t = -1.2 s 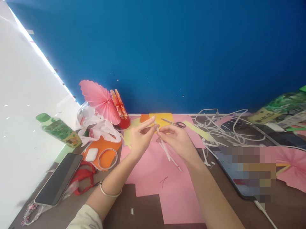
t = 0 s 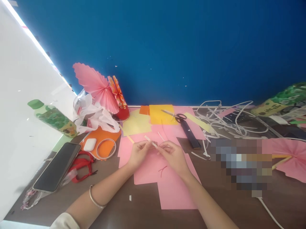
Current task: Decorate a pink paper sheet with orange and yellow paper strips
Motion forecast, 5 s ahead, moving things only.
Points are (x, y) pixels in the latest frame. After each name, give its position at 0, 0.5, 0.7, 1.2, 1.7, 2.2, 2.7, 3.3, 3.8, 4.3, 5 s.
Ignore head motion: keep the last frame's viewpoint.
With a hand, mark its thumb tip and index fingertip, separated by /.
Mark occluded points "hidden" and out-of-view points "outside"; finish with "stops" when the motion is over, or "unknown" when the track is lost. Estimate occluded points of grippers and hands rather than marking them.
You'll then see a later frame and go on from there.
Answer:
yellow paper strip: (156, 146) (156, 146) (155, 146) (153, 145) (154, 146) (153, 145) (153, 145) (153, 145) (151, 144) (147, 141) (148, 140)
left hand: (151, 141)/(156, 143) (152, 142)/(157, 144) (151, 141)/(155, 144) (150, 140)/(151, 141) (152, 141)/(155, 143) (151, 141)/(154, 141) (155, 144)/(157, 147) (152, 141)/(156, 144) (155, 144)/(158, 145) (151, 141)/(153, 142) (147, 138)/(151, 139)

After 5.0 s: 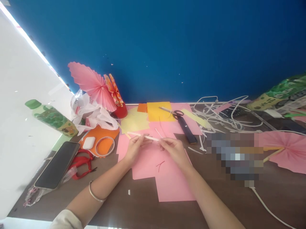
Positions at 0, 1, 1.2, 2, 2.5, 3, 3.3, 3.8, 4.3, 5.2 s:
yellow paper strip: (145, 137) (175, 124) stops
white tape roll: (105, 146) (105, 146) (105, 146) (153, 145) (158, 145) (143, 142) (141, 143) (141, 145) (141, 144) (138, 136)
pink paper sheet: (175, 178) (175, 178) (172, 183) (170, 188) (173, 186) stops
left hand: (144, 135)/(148, 136) (149, 151)/(151, 142) (141, 146)/(147, 140) (150, 152)/(150, 147) (153, 157)/(158, 154) (148, 152)/(152, 150) (148, 153)/(149, 150) (148, 153)/(149, 152) (147, 153)/(148, 154) (136, 145)/(143, 143)
right hand: (159, 139)/(158, 145) (173, 135)/(172, 127) (159, 142)/(155, 141) (158, 144)/(153, 137) (163, 139)/(161, 137) (157, 150)/(151, 147) (155, 151)/(150, 149) (157, 150)/(150, 147) (155, 151)/(150, 149) (170, 141)/(167, 140)

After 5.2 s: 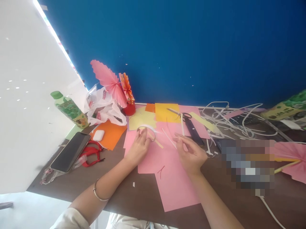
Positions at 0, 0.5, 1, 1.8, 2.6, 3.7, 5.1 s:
yellow paper strip: (156, 141) (156, 141) (156, 141) (156, 141) (156, 141) (160, 132) (160, 131)
white tape roll: (146, 133) (136, 132) (133, 132) (120, 137) stops
length of white tape: (165, 134) (161, 134) (159, 136) (173, 137) (192, 151) (188, 148) (196, 152)
left hand: (143, 141)/(150, 141) (146, 137)/(146, 129) (134, 130)/(140, 123) (141, 133)/(138, 134) (142, 125)/(139, 125) (152, 126)/(152, 128) (155, 128)/(153, 127)
right hand: (178, 140)/(175, 138) (177, 140)/(174, 139) (179, 138)/(177, 137) (189, 137)/(190, 133) (210, 136)/(206, 128) (200, 135)/(196, 127) (193, 138)/(194, 129)

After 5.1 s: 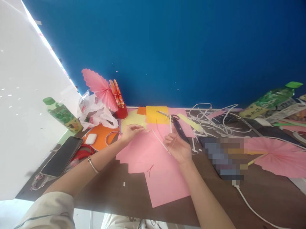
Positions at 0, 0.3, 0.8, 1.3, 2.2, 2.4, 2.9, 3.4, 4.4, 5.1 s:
yellow paper strip: (144, 130) (142, 136) (144, 136) (146, 138) (147, 136) (147, 136) (147, 137) (148, 137) (149, 136) (144, 131)
length of white tape: (178, 149) (180, 152) (179, 156) (177, 154) hidden hidden hidden hidden hidden hidden
left hand: (144, 129)/(143, 128) (146, 130)/(145, 127) (147, 131)/(144, 123) (142, 129)/(142, 134) (140, 128)/(144, 131) (140, 128)/(146, 133) (141, 129)/(146, 134) (141, 129)/(145, 135) (140, 128)/(145, 133) (137, 126)/(138, 130)
right hand: (175, 137)/(176, 128) (175, 137)/(176, 128) (173, 137)/(170, 128) (171, 138)/(171, 138) (140, 127)/(140, 129) (139, 127)/(140, 127) (139, 128)/(141, 129) (140, 127)/(141, 130) (142, 129)/(142, 131) (146, 132)/(145, 133)

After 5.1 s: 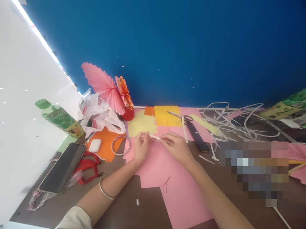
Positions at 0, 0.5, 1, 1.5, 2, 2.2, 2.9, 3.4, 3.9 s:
left hand: (149, 132)/(150, 136) (148, 132)/(149, 136) (147, 131)/(148, 136) (148, 132)/(148, 136) (154, 135)/(156, 136) (156, 136)/(160, 138) (154, 135)/(158, 136) (160, 142)/(158, 135) (159, 140)/(159, 136)
right hand: (160, 139)/(159, 141) (162, 141)/(159, 141) (162, 141)/(159, 142) (162, 142)/(159, 141) (164, 142)/(160, 141) stops

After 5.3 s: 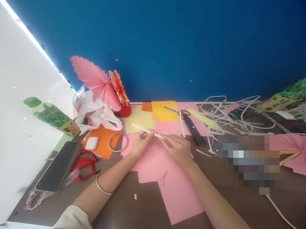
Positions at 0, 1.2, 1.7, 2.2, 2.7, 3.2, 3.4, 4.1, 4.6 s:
yellow paper strip: (148, 131) (148, 130) (163, 122) (172, 118) (183, 112) (170, 123) stops
folded pink paper strip: hidden hidden (178, 145) (178, 145) (178, 145) (178, 145) (178, 145) (174, 140) (179, 144)
pink paper sheet: (181, 191) (181, 191) (199, 206) hidden hidden hidden hidden hidden hidden
left hand: (154, 132)/(155, 132) (149, 129)/(151, 129) (144, 128)/(147, 129) (150, 145)/(153, 142) (147, 153)/(151, 146) (158, 166)/(161, 157) (158, 168)/(160, 158) (159, 171)/(165, 161) (164, 154)/(167, 150)
right hand: (163, 138)/(160, 136) (164, 134)/(164, 138) (179, 129)/(178, 131) unknown

